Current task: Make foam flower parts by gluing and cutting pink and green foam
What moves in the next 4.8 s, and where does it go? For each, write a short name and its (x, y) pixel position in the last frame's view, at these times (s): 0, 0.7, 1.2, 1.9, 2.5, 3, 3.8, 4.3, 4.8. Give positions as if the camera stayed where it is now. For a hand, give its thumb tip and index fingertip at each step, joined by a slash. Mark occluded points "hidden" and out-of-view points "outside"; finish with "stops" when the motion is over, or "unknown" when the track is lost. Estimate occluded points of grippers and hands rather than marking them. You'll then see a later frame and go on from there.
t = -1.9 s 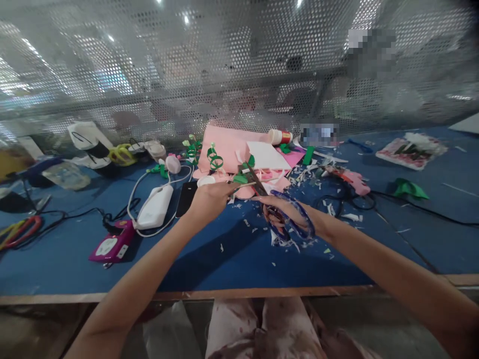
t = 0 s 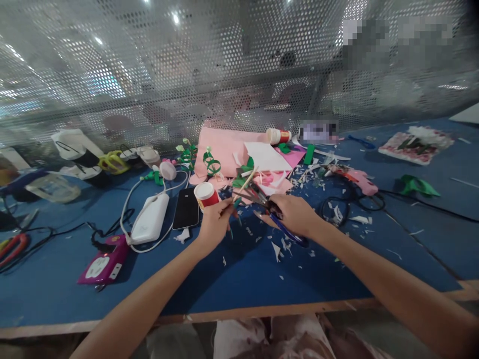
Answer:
thin wooden stick: (241, 192) (248, 198) (249, 197) (254, 195) (252, 196) stops

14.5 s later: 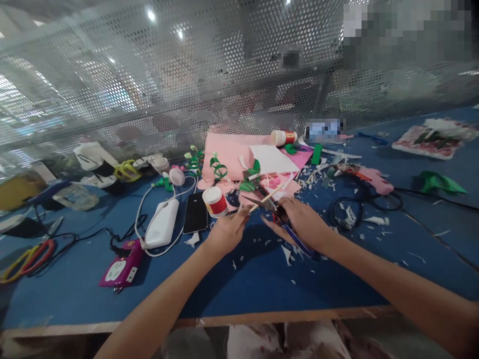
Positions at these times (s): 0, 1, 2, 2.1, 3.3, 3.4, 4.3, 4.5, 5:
left hand: (245, 219)/(251, 206) (249, 223)/(258, 211) (250, 222)/(256, 219) (251, 222)/(257, 220) (252, 217)/(257, 213) (252, 217)/(257, 212) (248, 221)/(257, 217) (250, 222)/(258, 220) (255, 229)/(263, 232)
right hand: (270, 221)/(275, 212) (277, 223)/(271, 216) (276, 216)/(274, 214) (277, 217)/(273, 214) (272, 217)/(279, 203) (273, 217)/(279, 203) (273, 219)/(275, 209) (278, 215)/(276, 208) (277, 218)/(276, 210)

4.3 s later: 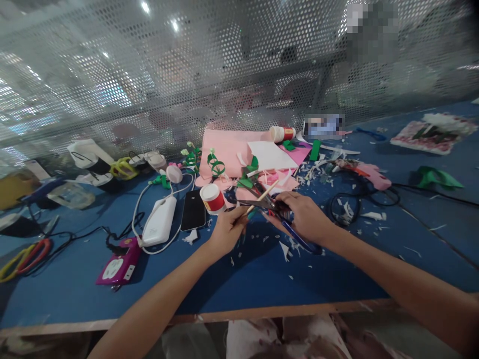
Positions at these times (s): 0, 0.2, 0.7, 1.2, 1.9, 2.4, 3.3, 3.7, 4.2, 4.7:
thin wooden stick: (259, 200) (260, 201) (264, 207) (260, 200) (258, 200) (257, 200) (253, 196) (251, 195) (246, 209) (247, 198)
left hand: (245, 218)/(254, 214) (247, 218)/(256, 217) (253, 225)/(260, 228) (252, 217)/(261, 214) (250, 218)/(258, 207) (240, 217)/(251, 210) (235, 212)/(243, 204) (242, 208)/(246, 198) (249, 218)/(253, 217) (243, 213)/(247, 204)
right hand: (271, 215)/(272, 206) (276, 211)/(274, 204) (275, 215)/(274, 207) (276, 209)/(275, 199) (276, 210)/(275, 200) (278, 212)/(275, 201) (274, 215)/(276, 215) stops

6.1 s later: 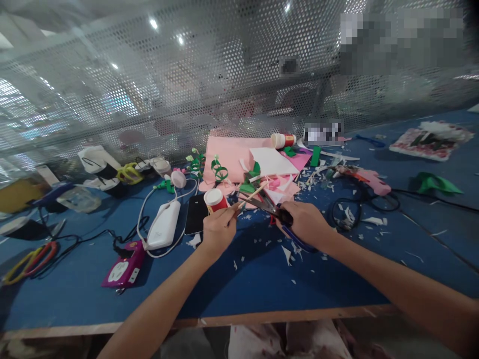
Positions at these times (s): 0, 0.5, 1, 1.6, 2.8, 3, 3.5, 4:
left hand: (236, 212)/(242, 206) (244, 214)/(249, 210) (244, 212)/(247, 206) (237, 212)/(241, 206) (247, 213)/(250, 213) (240, 211)/(243, 206) (242, 210)/(246, 208) (244, 207)/(247, 201)

